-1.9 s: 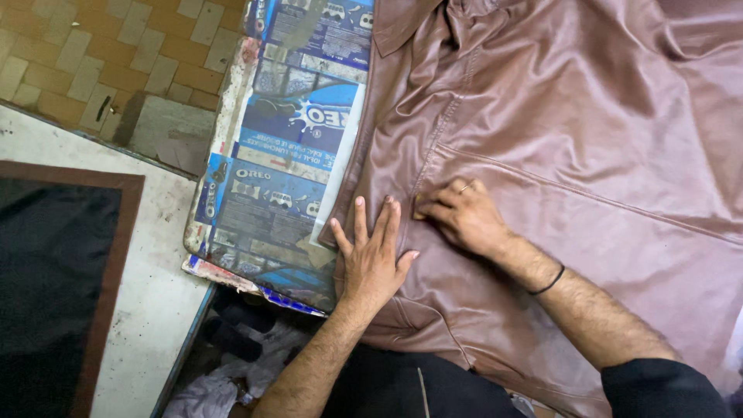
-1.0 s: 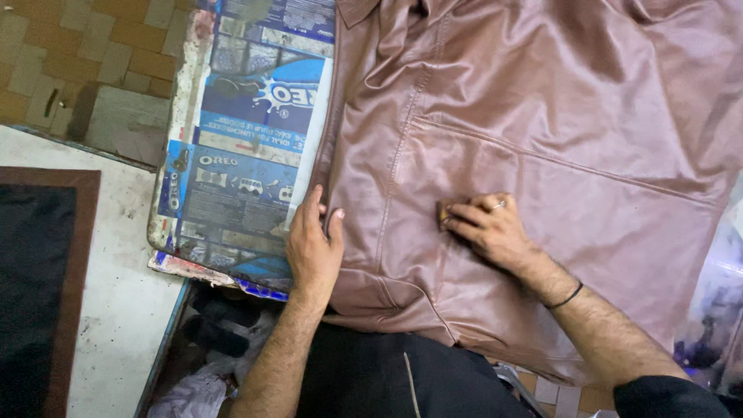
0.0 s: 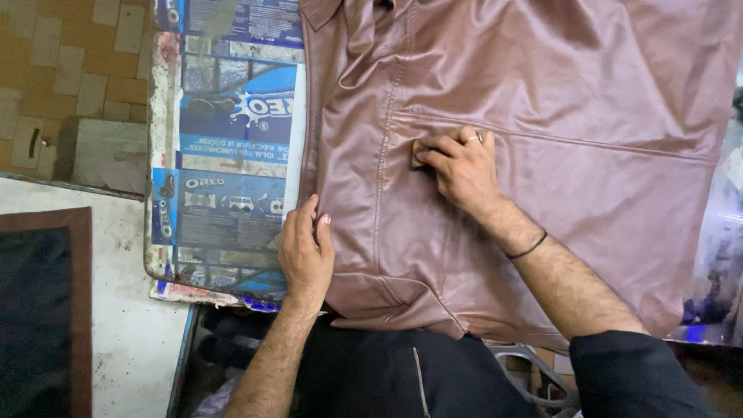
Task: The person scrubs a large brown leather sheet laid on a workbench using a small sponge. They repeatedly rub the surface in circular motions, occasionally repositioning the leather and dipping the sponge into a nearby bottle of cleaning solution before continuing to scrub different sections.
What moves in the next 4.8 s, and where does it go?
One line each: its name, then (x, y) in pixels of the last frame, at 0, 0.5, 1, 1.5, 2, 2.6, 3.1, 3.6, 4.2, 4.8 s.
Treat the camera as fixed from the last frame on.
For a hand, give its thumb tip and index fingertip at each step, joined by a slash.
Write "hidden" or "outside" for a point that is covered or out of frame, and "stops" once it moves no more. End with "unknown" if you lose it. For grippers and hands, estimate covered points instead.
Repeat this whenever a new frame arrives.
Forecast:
small brown-stained sponge: (420, 153) (456, 177) (393, 189) (392, 135) (433, 148) (452, 137) (501, 174) (587, 218) outside outside
left hand: (325, 219)/(315, 200) (398, 248)/(378, 194) (400, 252)/(374, 197) (401, 254)/(375, 200) (398, 253)/(371, 200) (397, 256)/(369, 202) (395, 256)/(371, 200) (381, 272)/(358, 220) (360, 268)/(329, 239) (356, 269)/(320, 254)
right hand: (433, 183)/(412, 177) (462, 196)/(447, 188) (418, 185)/(400, 174) (416, 141)/(396, 132) (452, 162)/(436, 152) (469, 153)/(456, 142) (501, 194)/(490, 185) (596, 244)/(598, 227) outside outside

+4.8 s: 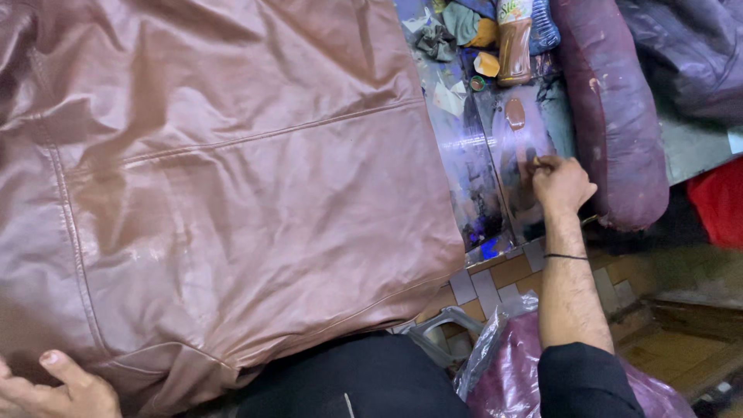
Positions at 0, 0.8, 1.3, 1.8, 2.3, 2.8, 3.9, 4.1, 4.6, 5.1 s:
small brown-stained sponge: (541, 166) (493, 166) (170, 244) (93, 256) (151, 281) (102, 275) (72, 268) (113, 310) (111, 266) (116, 274)
brown leather jacket: (215, 168) (263, 159) (210, 158) (189, 167) (187, 164) (189, 165) (191, 162) (188, 162) (187, 163) (178, 156)
left hand: (53, 358)/(7, 364) (77, 325)/(33, 336) (28, 325)/(13, 338) (11, 332)/outside (15, 331)/outside (20, 330)/outside (24, 336)/outside (31, 360)/outside (84, 378)/(8, 369) (97, 370)/(97, 388)
right hand: (538, 165)/(538, 155) (481, 162)/(489, 152) (194, 260)/(175, 251) (118, 271)/(86, 275) (178, 272)/(148, 275) (131, 279)/(106, 276) (99, 280)/(78, 276) (138, 302)/(113, 303) (125, 293)/(109, 286) (135, 281)/(121, 267)

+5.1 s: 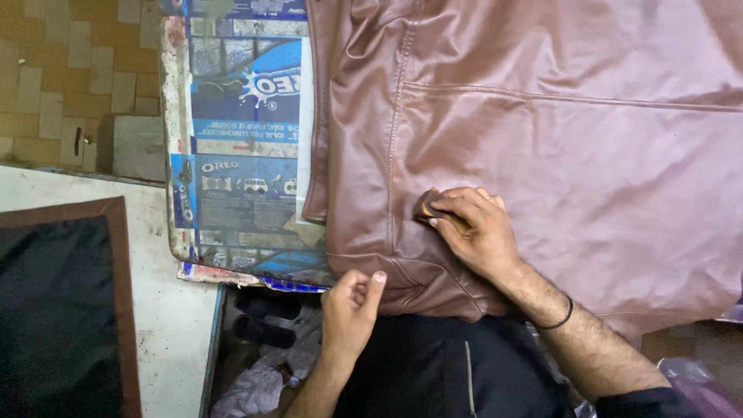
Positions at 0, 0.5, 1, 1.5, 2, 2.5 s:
small brown-stained sponge: (431, 208) (448, 218) (394, 227) (389, 254) (408, 228) (393, 247)
left hand: (380, 273)/(370, 285) (395, 254)/(396, 272) (386, 269)/(396, 282) stops
right hand: (441, 221)/(439, 205) (443, 232)/(450, 201) (404, 241)/(395, 229) (403, 253)/(393, 242) (419, 247)/(405, 236) (408, 254)/(394, 241)

